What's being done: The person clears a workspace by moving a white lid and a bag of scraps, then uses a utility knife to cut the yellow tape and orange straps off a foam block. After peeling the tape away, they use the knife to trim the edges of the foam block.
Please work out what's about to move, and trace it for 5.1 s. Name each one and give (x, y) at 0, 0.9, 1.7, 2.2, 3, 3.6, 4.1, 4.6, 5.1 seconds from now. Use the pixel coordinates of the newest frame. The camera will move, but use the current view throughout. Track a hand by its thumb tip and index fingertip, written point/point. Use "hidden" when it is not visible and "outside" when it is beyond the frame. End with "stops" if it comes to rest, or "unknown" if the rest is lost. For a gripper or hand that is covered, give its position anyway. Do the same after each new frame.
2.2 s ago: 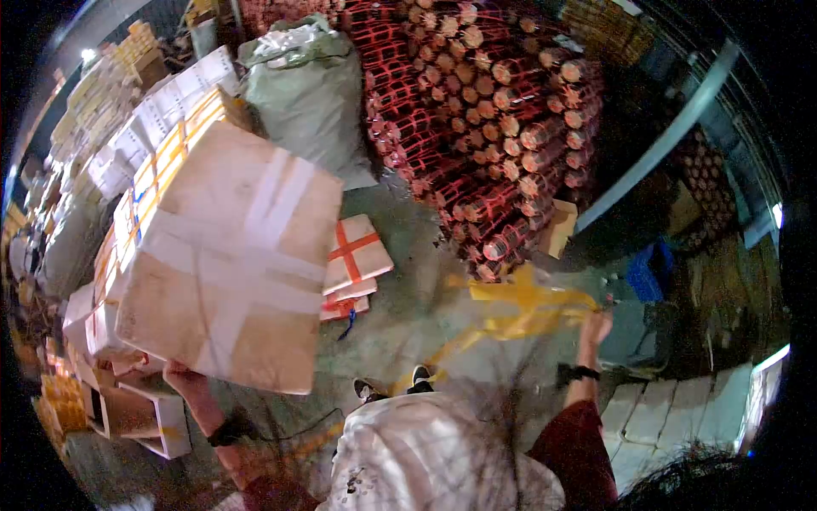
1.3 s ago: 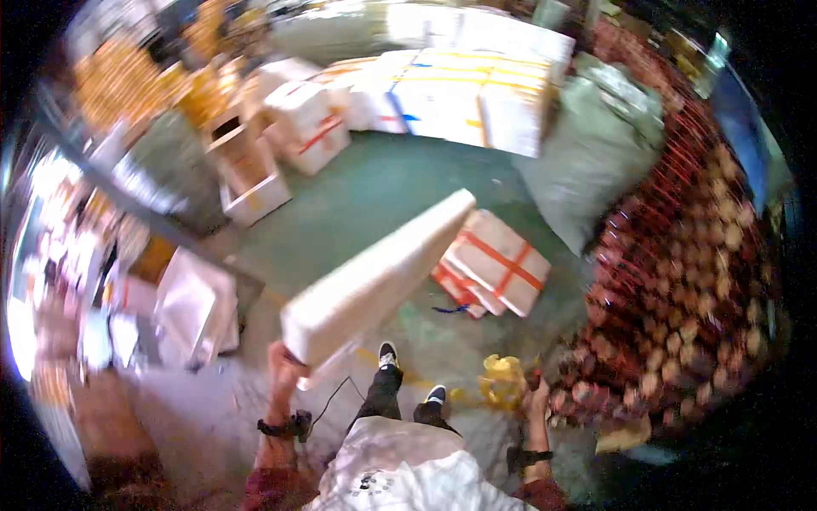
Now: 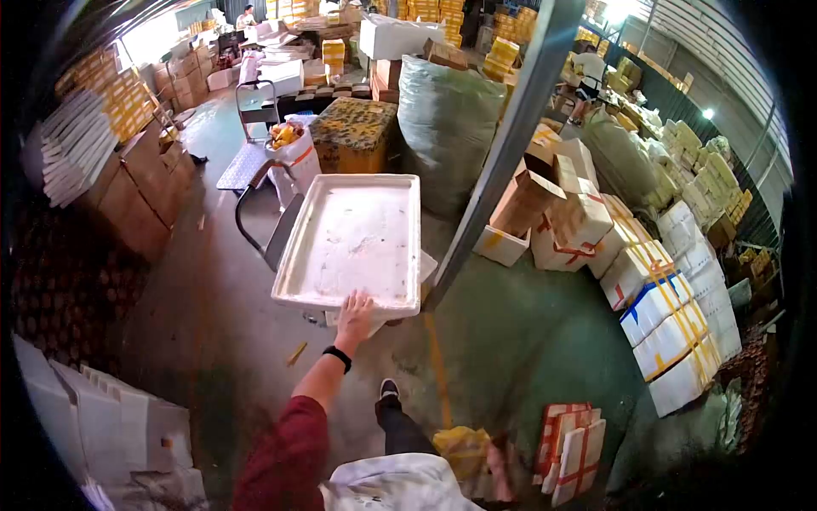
bundle of yellow tape scraps: (462, 451) (219, 291) (178, 139) (256, 76) (283, 133) (282, 135) (284, 135) (284, 135) hidden
red and black utility knife: (507, 452) (226, 250) (241, 198) (274, 203) (250, 142) (230, 194) (185, 260) (177, 343) (267, 428)
left hand: (368, 313)/(370, 297) (217, 287)/(220, 274) (175, 116)/(176, 117) (239, 57)/(239, 53) (287, 131)/(288, 131) (285, 140)/(285, 143) (251, 147)/(247, 151) (244, 259)/(248, 262) (340, 400)/(342, 402)
right hand: (489, 441)/(493, 441) (214, 261)/(217, 264) (233, 198)/(233, 202) (275, 198)/(276, 202) (249, 141)/(243, 148) (230, 190)/(228, 198) (186, 252)/(186, 258) (186, 345)/(186, 345) (224, 413)/(219, 407)

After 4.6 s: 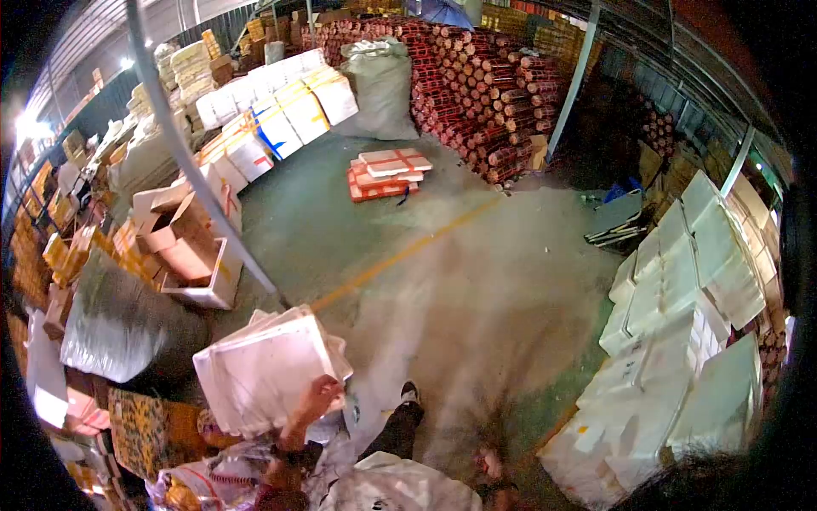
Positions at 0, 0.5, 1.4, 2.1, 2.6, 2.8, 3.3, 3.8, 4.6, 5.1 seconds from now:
red and black utility knife: (486, 457) (473, 320) (439, 149) (431, 148) (408, 92) (400, 81) (402, 80) (422, 94) (426, 62) (415, 53)
white foam lid with orange tape cross: (396, 162) (396, 162) (396, 162) (392, 162) (397, 112) (393, 106) (382, 105) (380, 94) (365, 93) (389, 104)
orange tape strips: (403, 160) (403, 160) (403, 160) (403, 158) (397, 115) (405, 107) (401, 110) (407, 121) (400, 106) (412, 96)
left hand: (339, 386)/(340, 387) (407, 245)/(408, 248) (373, 152)/(374, 155) (381, 165)/(377, 171) (392, 105)/(386, 105) (389, 95)/(385, 92) (383, 90)/(380, 85) (362, 81)/(357, 84) (325, 83)/(326, 87) (349, 90)/(349, 95)
right hand: (478, 446)/(477, 449) (497, 358)/(496, 368) (437, 152)/(441, 153) (427, 150)/(430, 151) (403, 94)/(405, 95) (394, 82)/(399, 83) (397, 81)/(398, 83) (422, 91)/(424, 93) (424, 59)/(427, 61) (412, 52)/(414, 52)

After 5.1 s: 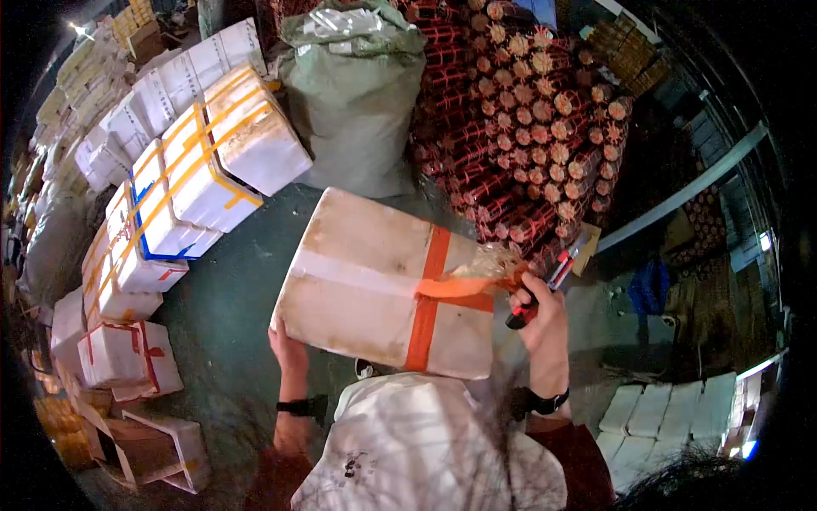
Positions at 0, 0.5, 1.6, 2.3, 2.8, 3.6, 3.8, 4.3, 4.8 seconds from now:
red and black utility knife: (541, 294) (529, 223) (503, 301) (464, 298) (468, 291) (455, 288) (457, 290) (480, 301) (496, 288)
white foam lid with orange tape cross: (388, 284) (444, 276) (471, 268) (455, 277) (456, 274) (457, 270) (443, 267) (432, 282) (461, 283)
orange tape strips: (453, 286) (499, 246) (513, 263) (501, 279) (519, 283) (482, 263) hidden hidden hidden
left hand: (278, 316)/(283, 308) (417, 324)/(424, 319) (418, 261)/(420, 266) (417, 270)/(414, 274) (420, 272)/(409, 272) (434, 280)/(429, 277) (430, 293)/(434, 295) (404, 302)/(407, 280) (431, 312)/(434, 288)
right hand: (528, 276)/(534, 270) (514, 206)/(517, 209) (491, 302)/(497, 288) (470, 304)/(468, 291) (466, 297)/(469, 287) (452, 308)/(452, 275) (450, 306)/(451, 275) (473, 319)/(465, 291) (474, 302)/(477, 296)

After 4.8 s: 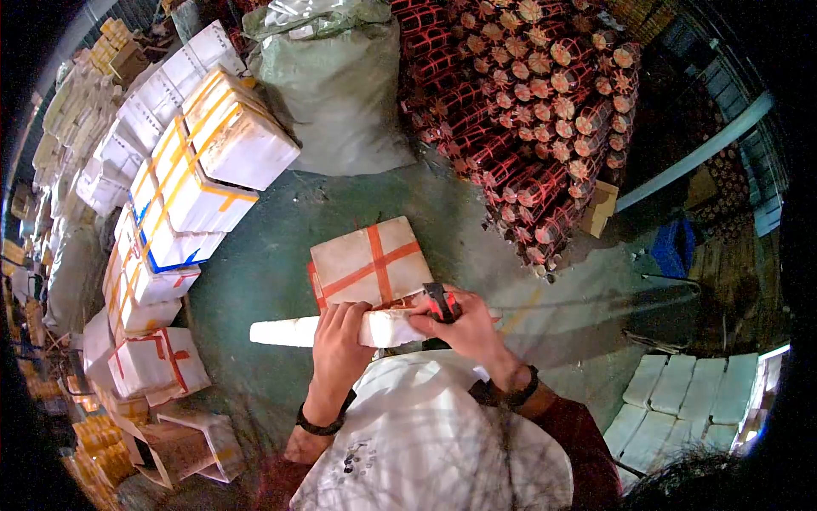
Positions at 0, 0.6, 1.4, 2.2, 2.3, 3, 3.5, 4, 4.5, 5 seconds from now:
red and black utility knife: (442, 303) (451, 324) (428, 313) (430, 301) (430, 297) (453, 283) (486, 332) stops
white foam lid with orange tape cross: (347, 330) (341, 335) (324, 330) (328, 327) (328, 327) (331, 329) (336, 330) (340, 330) (337, 341) (342, 347)
left hand: (371, 330)/(368, 307) (389, 340)/(387, 309) (400, 336)/(403, 316) (407, 327)/(407, 311) (408, 326)/(407, 308) (411, 327)/(408, 305) (409, 333)/(407, 308) (410, 331)/(412, 312) (416, 329)/(414, 308) (419, 336)/(416, 302)
right hand: (413, 322)/(418, 313) (425, 353)/(418, 318) (434, 322)/(439, 308) (436, 321)/(446, 304) (436, 318)/(446, 301) (445, 303)/(452, 287) (492, 349)/(490, 308) (489, 352)/(492, 312) (491, 346)/(499, 311) (486, 341)/(499, 315)

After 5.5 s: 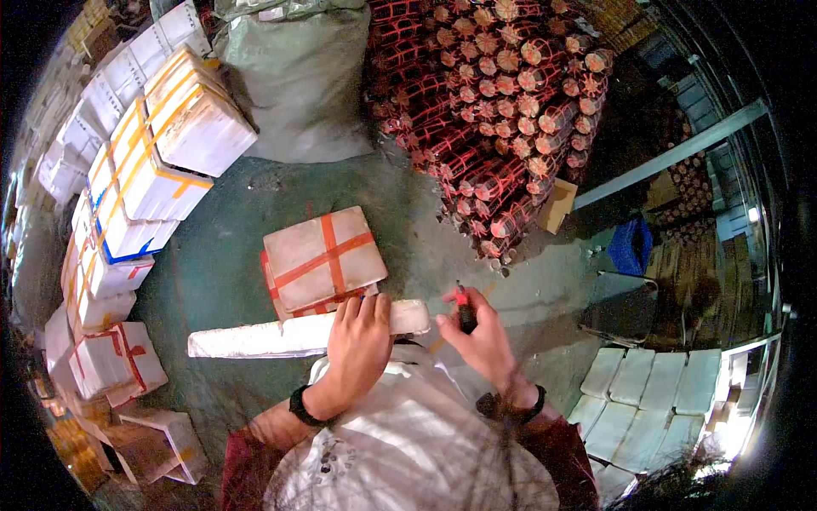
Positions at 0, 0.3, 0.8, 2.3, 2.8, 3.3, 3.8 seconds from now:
red and black utility knife: (463, 307) (425, 299) (518, 271) (523, 250) (480, 273) (403, 260) (424, 247)
white foam lid with orange tape cross: (309, 336) (309, 338) (340, 314) (330, 298) (316, 292) (313, 289) (335, 264)
orange tape strips: hidden hidden (440, 296) (412, 273) (400, 264) (426, 253) (414, 262)
left hand: (383, 324)/(381, 300) (385, 328)/(384, 301) (319, 308)/(301, 280) (210, 302)/(202, 288) (209, 300)/(198, 284) (208, 314)/(194, 300) (211, 288)/(186, 284)
right hand: (441, 316)/(449, 301) (414, 312)/(425, 298) (501, 267)/(503, 265) (508, 245)/(547, 238) (462, 266)/(463, 269) (393, 259)/(399, 257) (415, 252)/(428, 250)

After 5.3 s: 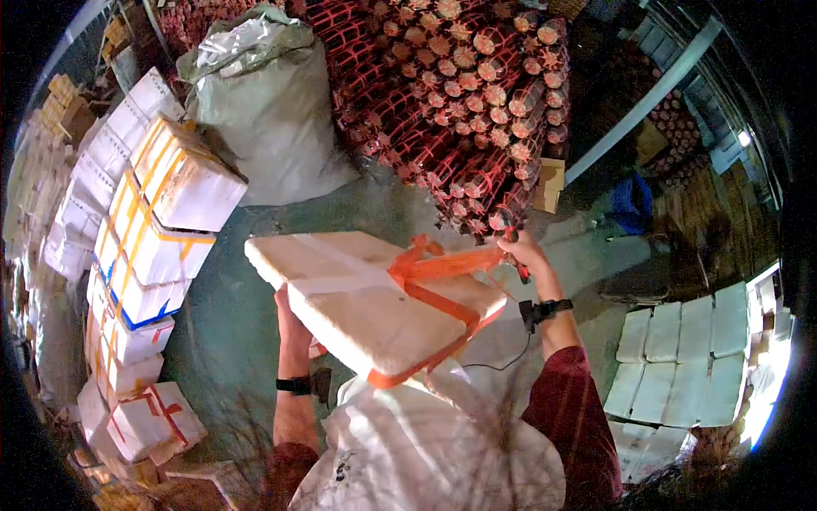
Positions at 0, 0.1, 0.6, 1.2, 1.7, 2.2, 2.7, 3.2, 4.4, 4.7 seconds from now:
red and black utility knife: (517, 259) (523, 255) (437, 302) (426, 304) (431, 296) (419, 301) (408, 294) (398, 286) (389, 266) (430, 241)
white foam lid with orange tape cross: (377, 300) (374, 299) (300, 289) (286, 295) (284, 296) (276, 297) (262, 301) (255, 304) (311, 279) (313, 284)
orange tape strips: (434, 270) (427, 266) (357, 257) (343, 260) (338, 262) (328, 264) (290, 267) (276, 266) (357, 240) (391, 242)
left hand: (284, 286)/(303, 277) (276, 285)/(294, 274) (255, 290)/(268, 283) (246, 295)/(260, 295) (243, 295)/(258, 297) (245, 294)/(260, 297) (238, 298)/(252, 298) (243, 295)/(254, 295) (217, 315)/(228, 311) (213, 322)/(225, 318)
right hand: (498, 241)/(501, 237) (514, 227)/(515, 231) (411, 310)/(417, 286) (417, 301)/(410, 281) (422, 297)/(417, 279) (414, 295)/(411, 285) (417, 294)/(408, 277) (407, 280)/(407, 268) (364, 261)/(369, 236) (411, 231)/(413, 235)

